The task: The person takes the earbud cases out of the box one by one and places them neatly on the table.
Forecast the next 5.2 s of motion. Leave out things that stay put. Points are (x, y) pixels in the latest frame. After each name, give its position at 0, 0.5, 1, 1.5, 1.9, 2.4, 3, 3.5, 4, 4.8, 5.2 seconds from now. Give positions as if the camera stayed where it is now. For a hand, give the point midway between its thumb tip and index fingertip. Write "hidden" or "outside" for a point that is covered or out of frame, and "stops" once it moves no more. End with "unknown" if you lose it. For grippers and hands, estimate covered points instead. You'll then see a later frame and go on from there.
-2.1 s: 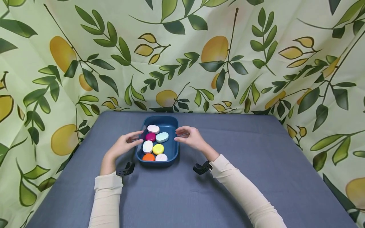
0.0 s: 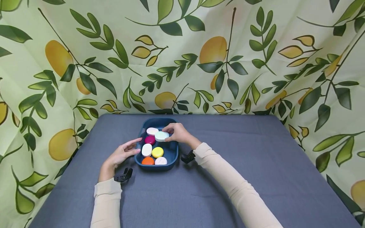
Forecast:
light blue oval earbud case: (162, 136) (187, 127) (187, 135) stops
pale pink oval earbud case: (152, 131) (152, 131) (152, 131) (152, 131) (152, 131) (152, 131) (152, 136) (153, 136) (154, 136) (158, 130) (168, 127)
left hand: (141, 145) (140, 145) (140, 145) (140, 145) (140, 145) (141, 149) (141, 153) stops
right hand: (164, 136) (190, 128) (191, 136) (191, 130) (182, 124) (162, 127) (156, 134) (156, 136) (156, 137) (161, 132) (172, 128)

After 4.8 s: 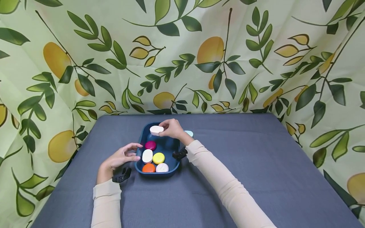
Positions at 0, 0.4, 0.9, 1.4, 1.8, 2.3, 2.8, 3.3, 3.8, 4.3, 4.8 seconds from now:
pale pink oval earbud case: (157, 130) (167, 126) (186, 128) (200, 132) stops
right hand: (160, 131) (171, 128) (191, 130) (205, 134) (206, 135) (204, 135) (203, 133) (197, 130) (176, 144) (161, 161) (161, 167)

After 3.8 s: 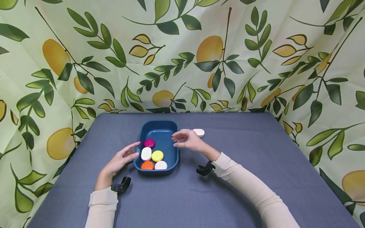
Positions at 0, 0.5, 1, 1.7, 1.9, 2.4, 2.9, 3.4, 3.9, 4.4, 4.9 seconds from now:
pale lilac round earbud case: (161, 165) (161, 165) (160, 166) (161, 166) (159, 164) (163, 152) (179, 142) (196, 134) (209, 133) stops
right hand: (175, 142) (160, 159) (160, 165) (160, 168) (159, 166) (164, 154) (181, 143) (198, 135) (212, 133) stops

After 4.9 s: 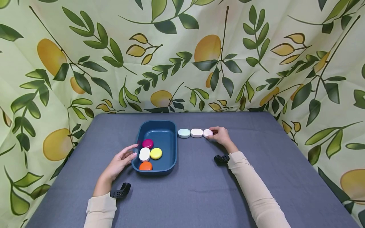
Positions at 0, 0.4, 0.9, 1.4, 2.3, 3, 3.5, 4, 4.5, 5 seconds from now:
yellow round earbud case: (156, 153) (156, 153) (156, 153) (156, 153) (156, 153) (156, 153) (155, 153) (155, 151) (168, 142) (182, 139)
right hand: (210, 133) (210, 131) (200, 133) (182, 142) (157, 152) (152, 154) (154, 156) (153, 152) (167, 143) (182, 139)

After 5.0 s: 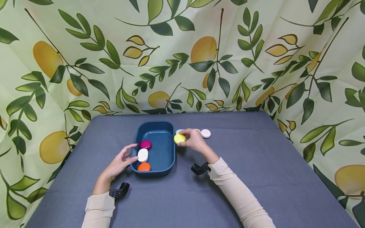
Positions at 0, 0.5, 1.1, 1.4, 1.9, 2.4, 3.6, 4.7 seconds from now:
right hand: (180, 140) (183, 144) (181, 145) (181, 144) (178, 140) (161, 154) (144, 168) (147, 164)

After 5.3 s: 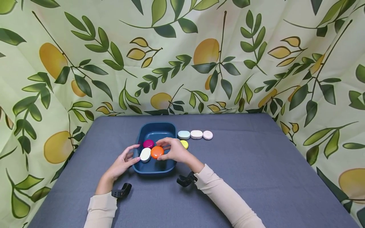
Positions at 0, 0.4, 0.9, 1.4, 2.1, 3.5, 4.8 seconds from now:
orange round earbud case: (157, 152) (169, 146) (182, 143) (192, 142) stops
right hand: (158, 153) (171, 146) (184, 142) (193, 142) (196, 145) (166, 152) (149, 155)

